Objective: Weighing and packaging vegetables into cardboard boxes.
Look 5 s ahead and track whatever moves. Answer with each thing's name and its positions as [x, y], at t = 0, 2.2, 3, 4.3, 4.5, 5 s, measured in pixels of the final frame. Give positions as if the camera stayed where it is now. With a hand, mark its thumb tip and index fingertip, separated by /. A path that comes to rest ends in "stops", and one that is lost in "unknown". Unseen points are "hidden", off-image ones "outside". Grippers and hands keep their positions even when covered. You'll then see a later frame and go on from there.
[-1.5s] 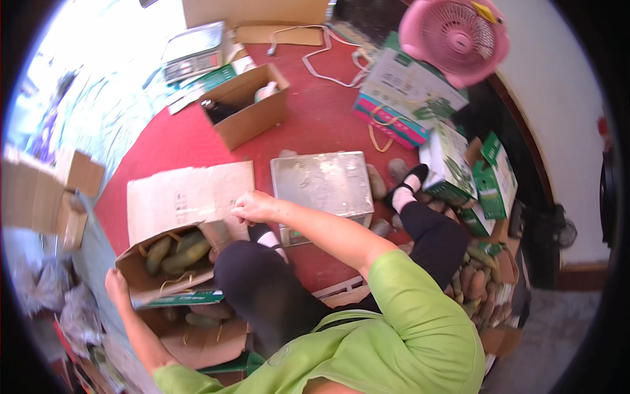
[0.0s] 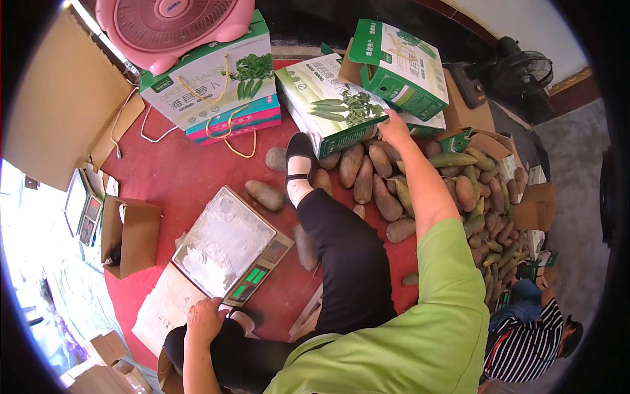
green and white cardboard gift box: [399, 69] [268, 153] [180, 273] [230, 282] [239, 267] [219, 266]
left hand: [226, 313]/[221, 303] [207, 315]/[175, 294] [196, 328]/[195, 321] [182, 316]/[177, 310] [186, 307]/[181, 301] [172, 307]/[165, 302]
right hand: [381, 125]/[386, 111] [448, 118]/[421, 114] [241, 204]/[241, 190] [392, 283]/[391, 282] [382, 316]/[379, 316] [369, 354]/[368, 350]

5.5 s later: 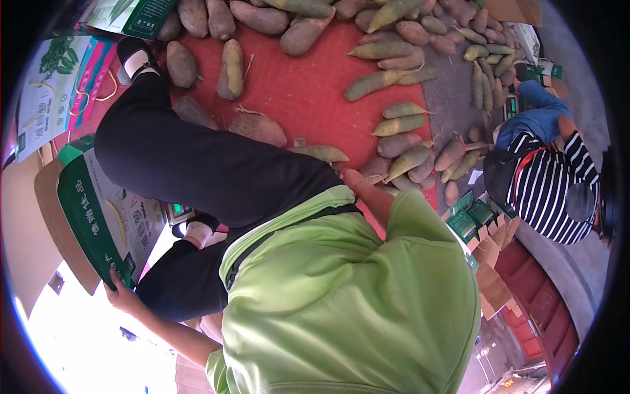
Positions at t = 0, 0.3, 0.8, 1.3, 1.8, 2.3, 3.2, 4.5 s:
green and white cardboard gift box: [100, 217] [100, 217] [98, 212] [101, 214] [106, 208] [98, 222] [96, 232] [111, 206]
green radish: hidden hidden hidden [337, 84] [337, 67] [335, 52] [63, 235] hidden
green radish: [318, 154] [318, 154] [318, 154] [317, 96] [322, 95] stops
left hand: [110, 270]/[109, 269] [110, 270]/[110, 269] [111, 269]/[110, 269] [111, 269]/[110, 268] [118, 268]/[115, 268] [116, 265]/[117, 268] [122, 270]/[125, 273] [120, 271]/[118, 271]
right hand: [335, 179]/[339, 176] [332, 179]/[345, 162] [330, 172]/[331, 164] [345, 109]/[361, 99] [340, 82]/[359, 81] [344, 51]/[366, 46] [59, 231]/[44, 201] [353, 108]/[355, 101]

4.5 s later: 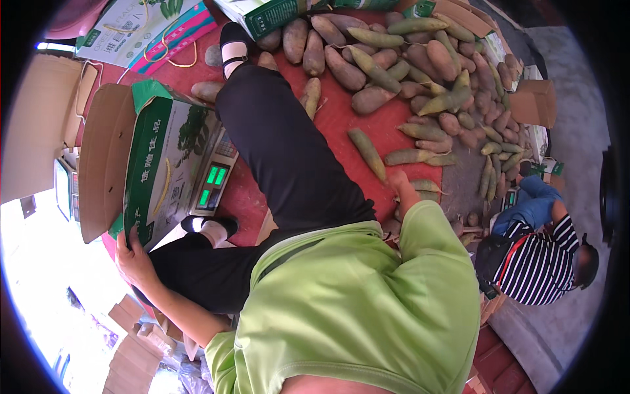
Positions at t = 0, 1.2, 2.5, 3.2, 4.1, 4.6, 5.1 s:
green and white cardboard gift box: [153, 163] [130, 182] [131, 167] [152, 161] [149, 161] [129, 165] [122, 180]
green radish: [367, 153] [352, 74] hidden hidden hidden hidden [169, 150]
tapered green radish: [374, 69] [374, 69] [374, 69] [374, 69] [369, 70] [371, 73] [291, 21]
left hand: [131, 229]/[127, 229] [136, 227]/[136, 232] [136, 228]/[134, 232] [133, 231]/[127, 232] [132, 236]/[128, 237] [137, 236]/[135, 235] [147, 235]/[142, 233]
right hand: [383, 173]/[386, 167] [382, 87]/[383, 89] [172, 46]/[166, 33] [384, 137]/[391, 128] [380, 96]/[393, 82] [369, 93]/[378, 91] [325, 40]/[319, 31]

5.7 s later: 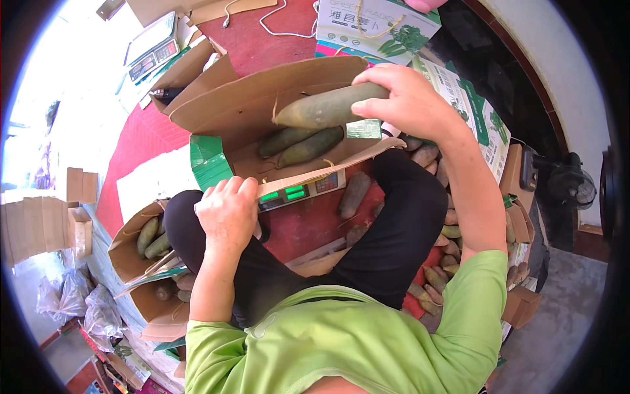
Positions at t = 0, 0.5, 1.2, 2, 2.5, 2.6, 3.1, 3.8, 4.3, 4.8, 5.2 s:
green and white cardboard gift box: [281, 133] [277, 125] [302, 108] [300, 135] [285, 133] [284, 132] [282, 131] [290, 124] [272, 130] [301, 127] [306, 134]
tapered green radish: [330, 106] [296, 162] [296, 162] [296, 162] [296, 162] [296, 162] [296, 162] [296, 162] [296, 162] hidden hidden
brownish purple radish: [441, 168] [441, 168] [441, 168] [441, 168] [441, 168] [441, 168] [435, 182] [453, 164] [351, 100] [280, 149] [280, 149]
left hand: [251, 194]/[249, 188] [243, 191]/[244, 183] [242, 182]/[239, 178] [237, 180]/[234, 176] [217, 191]/[221, 182] [217, 192]/[223, 182] [219, 194]/[225, 182] [247, 191]/[247, 181] [247, 191]/[245, 185] [242, 183]/[243, 177] [244, 176]/[237, 170]
right hand: [363, 109]/[363, 91] [312, 132]/[313, 126] [264, 133]/[266, 121] [436, 207]/[440, 206] [441, 170]/[451, 160] [440, 168]/[450, 157] [435, 180]/[439, 169] [469, 174]/[474, 166] [366, 106]/[373, 77] [356, 99]/[358, 80] [431, 227]/[433, 224]

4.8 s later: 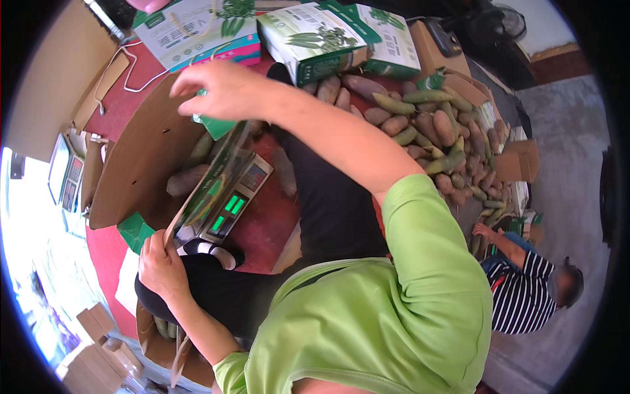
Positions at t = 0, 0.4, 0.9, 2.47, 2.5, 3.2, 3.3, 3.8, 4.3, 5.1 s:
green and white cardboard gift box: [177, 163] [188, 163] [186, 172] [170, 164] [171, 163] [163, 172] [162, 173] [169, 166] [186, 172] [169, 173]
long green radish: hidden [407, 212] [407, 212] hidden hidden [192, 105] [178, 127] [187, 160] hidden hidden
left hand: [166, 239]/[163, 234] [163, 233]/[157, 232] [154, 236]/[147, 235] [166, 241]/[162, 235] [168, 241]/[163, 234] unknown
right hand: [183, 112]/[179, 94] [377, 150]/[378, 146] [374, 210]/[375, 207] [366, 207]/[366, 203] [367, 203]/[366, 198] [259, 68]/[237, 53] [230, 84]/[215, 77] [229, 97]/[218, 76] [395, 187]/[397, 177] [381, 300]/[380, 300]

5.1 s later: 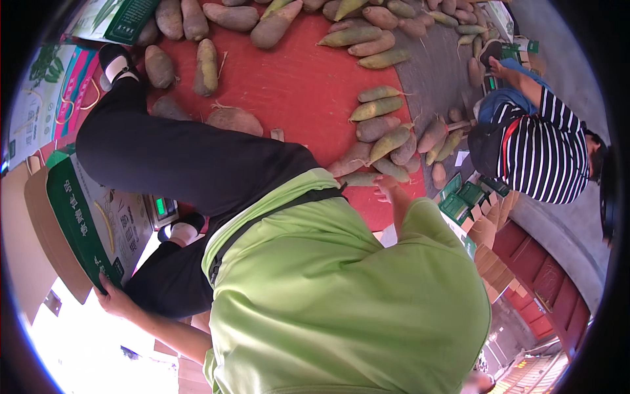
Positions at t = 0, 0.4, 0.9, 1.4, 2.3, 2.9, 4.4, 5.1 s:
green and white cardboard gift box: [89, 222] [87, 230] [87, 230] [87, 230] [83, 227] [84, 227] [81, 233] [82, 226]
green radish with thin root: [390, 144] [390, 144] [388, 142] [364, 116] [243, 101] stops
yellow-green radish: [377, 108] [377, 108] [377, 108] [377, 108] [374, 101] [328, 84] [254, 44] [254, 44]
brownish purple radish: [378, 128] [378, 128] [378, 128] [378, 128] [378, 128] [378, 128] [375, 122] [265, 41]
right hand: [371, 181]/[372, 180] [380, 150]/[373, 157] [372, 140]/[383, 142] [351, 140]/[367, 126] [354, 110]/[373, 91] [316, 82]/[324, 69] [363, 113]/[395, 115] [335, 84]/[352, 70]

